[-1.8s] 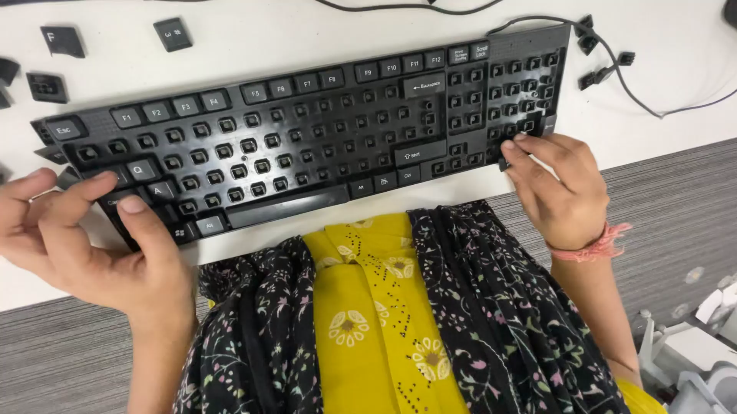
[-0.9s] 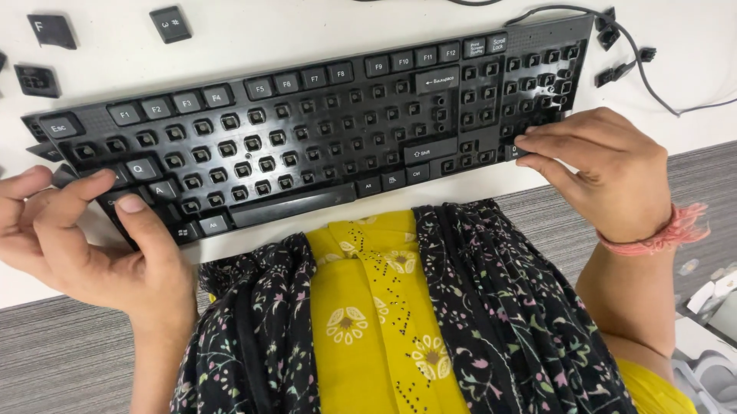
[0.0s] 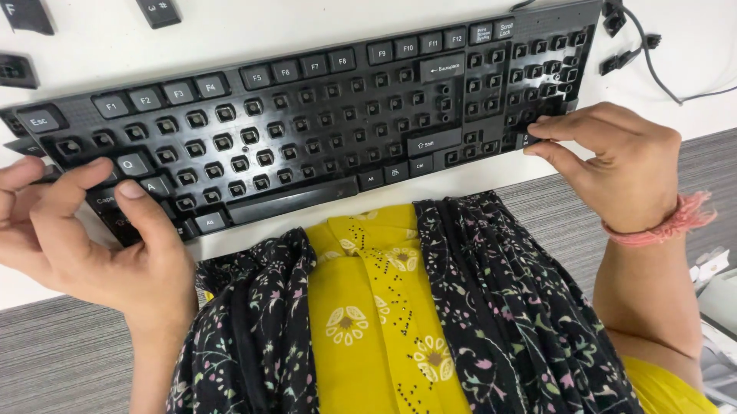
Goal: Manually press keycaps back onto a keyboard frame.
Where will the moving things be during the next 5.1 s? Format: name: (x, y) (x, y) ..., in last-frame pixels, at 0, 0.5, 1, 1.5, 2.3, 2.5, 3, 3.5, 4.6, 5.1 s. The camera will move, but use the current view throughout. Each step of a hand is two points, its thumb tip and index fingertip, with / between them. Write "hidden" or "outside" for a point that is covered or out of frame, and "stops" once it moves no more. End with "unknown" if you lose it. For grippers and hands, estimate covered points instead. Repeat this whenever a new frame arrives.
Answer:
wide black 0/Ins keycap: (531, 138) (521, 142) (518, 142) (520, 141) (519, 144) (523, 142) (531, 141) (516, 163) stops
left hand: (131, 211)/(109, 185) (130, 212)/(112, 186) (133, 206)/(119, 185) (125, 209)/(113, 181) (122, 207)/(108, 181) (125, 209)/(111, 182) (131, 203)/(119, 174) (119, 202)/(105, 182) outside outside
right hand: (529, 144)/(538, 121) (527, 146)/(536, 135) (523, 149)/(528, 135) (523, 155)/(524, 153) (531, 140)/(535, 136) (541, 139)/(537, 132) (537, 138)/(539, 133) (505, 180)/(523, 157) (524, 184)/(550, 158) (516, 186)/(541, 166)

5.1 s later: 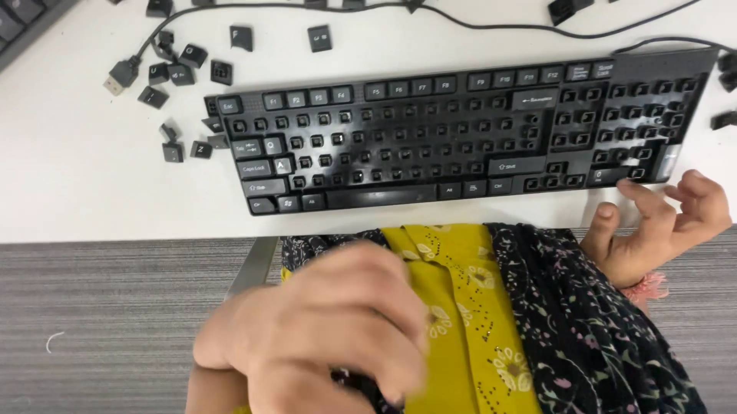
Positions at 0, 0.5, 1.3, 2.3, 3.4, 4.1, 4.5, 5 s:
black plus keycap: hidden hidden hidden hidden (593, 35) (647, 63) (649, 88) (718, 90)
left hand: outside/(367, 394) (267, 193)/(242, 183) (277, 223)/(269, 223) (276, 209)/(270, 218) (264, 202)/(258, 208) (264, 210)/(246, 215) (260, 210)/(245, 217) (257, 191)/(251, 191)
right hand: (612, 198)/(644, 180) (632, 110)/(660, 71) (658, 0)/outside outside (635, 33)/(580, 21) (663, 62)/(632, 74) (648, 102)/(646, 92) (723, 100)/outside

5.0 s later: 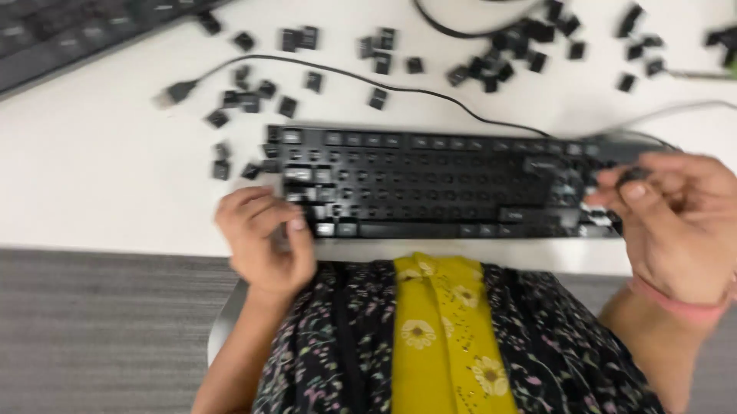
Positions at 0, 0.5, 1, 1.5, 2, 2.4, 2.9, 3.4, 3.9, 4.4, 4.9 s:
black plus keycap: (632, 177) (713, 183) (606, 171) (618, 174) (622, 162) (624, 161) (618, 167) (609, 165) (610, 164) (604, 166) (602, 161)
left hand: (293, 213)/(291, 212) (275, 199)/(271, 197) (273, 197)/(269, 196) (273, 199)/(272, 198) (271, 199)/(272, 195) (266, 204)/(264, 201) (270, 207)/(267, 205) (273, 202)/(272, 198) (278, 196)/(277, 192) (279, 198)/(279, 195) (275, 195)/(275, 190)
right hand: (636, 184)/(648, 168) (717, 184)/(730, 168) (604, 181)/(622, 159) (628, 180)/(637, 156) (627, 171)/(636, 161) (624, 176)/(629, 165) (625, 176)/(630, 173) (619, 169)/(620, 161) (612, 167)/(621, 157) (605, 170)/(615, 158) (606, 166)/(614, 155)

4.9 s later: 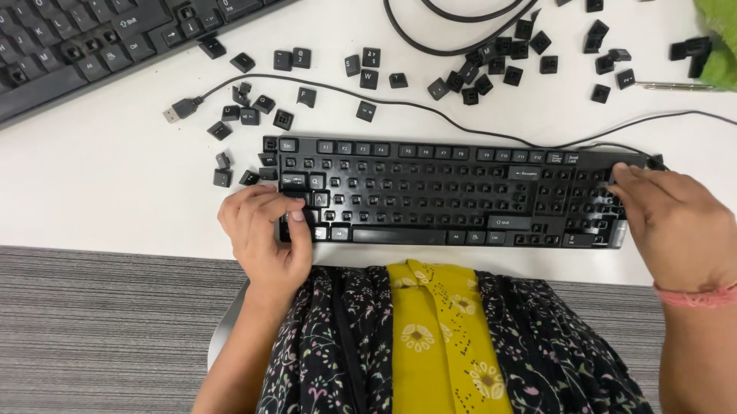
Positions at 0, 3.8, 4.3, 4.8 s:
black plus keycap: (614, 178) (661, 203) stops
left hand: (295, 209)/(296, 205) (339, 175)/(339, 179) (311, 183)/(315, 185) (302, 212)/(315, 207)

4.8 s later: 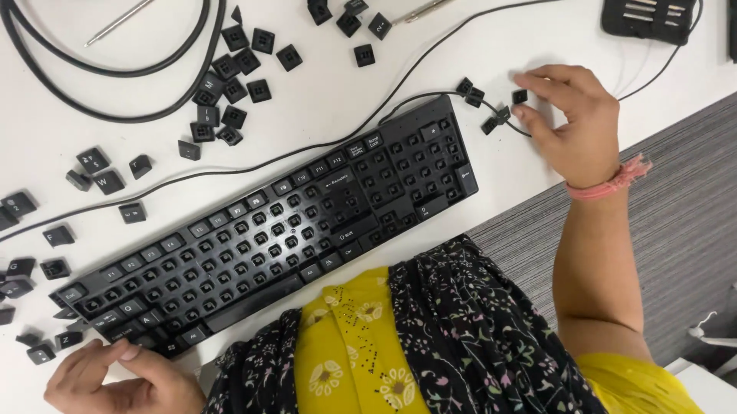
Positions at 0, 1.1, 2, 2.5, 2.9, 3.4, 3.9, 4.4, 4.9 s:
small black keycap: (503, 114) (511, 105) (486, 84) (501, 58) (520, 62) (506, 101) (493, 137) (462, 185) (459, 183)
left hand: (119, 361)/(125, 351) (101, 362)/(105, 364) (132, 376)/(123, 380) (135, 379)/(125, 385) (138, 375)/(129, 382) (140, 373)/(133, 377) (126, 374)/(132, 370) (134, 359)/(137, 363) (131, 362)/(130, 365)
right hand: (521, 103)/(525, 78) (495, 124)/(502, 108) (470, 123)/(464, 110) (494, 89)/(493, 100) (507, 94)/(506, 95) (498, 98)/(498, 97) (478, 161)/(485, 138) (453, 195)/(451, 189) (442, 207)/(444, 187)

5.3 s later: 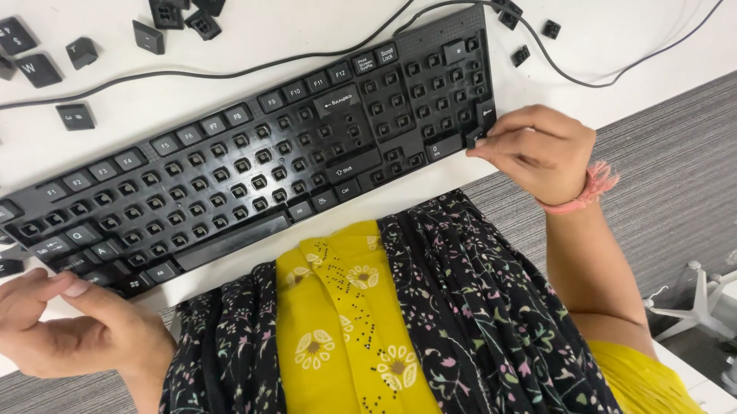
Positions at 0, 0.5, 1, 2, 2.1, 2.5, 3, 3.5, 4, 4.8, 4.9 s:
small black keycap: (476, 139) (471, 136) (476, 135) (466, 138) (465, 138) (461, 139) (461, 125) (453, 129) (458, 130) (461, 119) (461, 118)
left hand: (65, 281)/(64, 284) (57, 282)/(56, 284) (59, 277)/(60, 279) (59, 288)/(63, 289) (59, 288)/(63, 290) (59, 291)/(69, 292) (61, 291)/(69, 291) (58, 292)/(65, 291) (56, 293)/(55, 292) (54, 284)/(60, 282) (48, 281)/(55, 281)
right hand: (472, 149)/(482, 140) (471, 142)/(481, 136) (485, 136)/(482, 123) (473, 230)/(450, 216) (472, 231)/(451, 218) (462, 143)/(458, 128) (461, 137)/(460, 112) (456, 139)/(458, 123) (459, 135)/(462, 120) (449, 150)/(469, 120) (447, 149)/(465, 118)

